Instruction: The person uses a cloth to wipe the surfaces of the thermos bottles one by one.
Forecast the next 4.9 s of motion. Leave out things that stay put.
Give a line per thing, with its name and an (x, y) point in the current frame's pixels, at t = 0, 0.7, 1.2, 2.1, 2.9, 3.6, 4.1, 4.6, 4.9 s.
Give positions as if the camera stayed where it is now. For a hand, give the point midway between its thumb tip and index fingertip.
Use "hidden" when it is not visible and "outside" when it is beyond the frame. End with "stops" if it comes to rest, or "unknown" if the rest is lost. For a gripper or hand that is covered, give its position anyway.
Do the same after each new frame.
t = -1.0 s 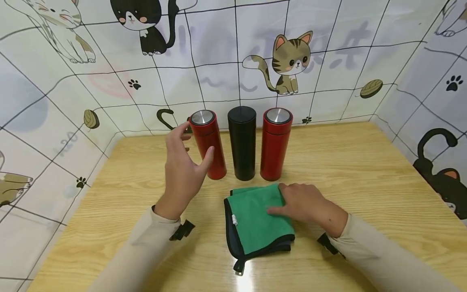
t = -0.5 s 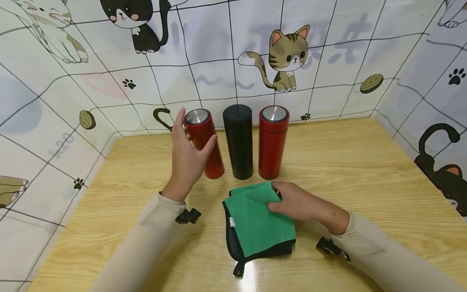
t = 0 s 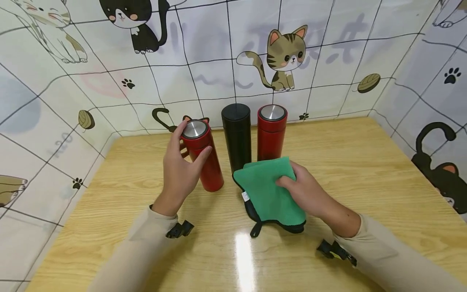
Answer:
red thermos bottle with silver top: (204, 156) (235, 183) (240, 184) stops
green cloth with black trim: (269, 192) (274, 180) (275, 183) (272, 184) (271, 186) (270, 185) (270, 184) (271, 184) (272, 181)
left hand: (201, 135) (236, 166) (242, 168) stops
right hand: (276, 176) (281, 166) (270, 180) (268, 177) (263, 190) (266, 179) (266, 179) (266, 178) (269, 177)

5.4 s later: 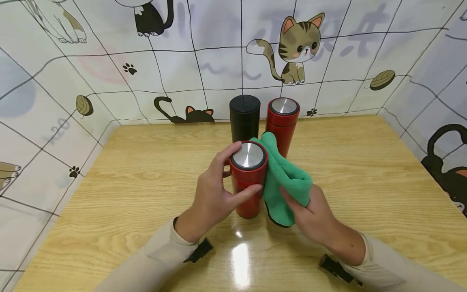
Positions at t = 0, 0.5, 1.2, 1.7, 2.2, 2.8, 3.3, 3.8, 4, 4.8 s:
left hand: (252, 166) (252, 166) (251, 167) (252, 166) (252, 166) (254, 169) (254, 170) (255, 173) stops

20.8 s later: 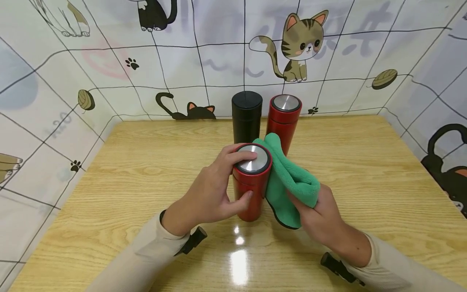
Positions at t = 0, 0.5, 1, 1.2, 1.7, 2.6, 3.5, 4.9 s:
red thermos bottle with silver top: (251, 182) (251, 183) (251, 184) (250, 185) (240, 183) (226, 182) (228, 180) (222, 181)
green cloth with black trim: (288, 180) (289, 179) (289, 180) (287, 181) (293, 173) (283, 178) (285, 177) (279, 194)
left hand: (255, 174) (254, 172) (259, 176) (258, 175) (253, 172) (251, 174) (250, 172) (235, 175)

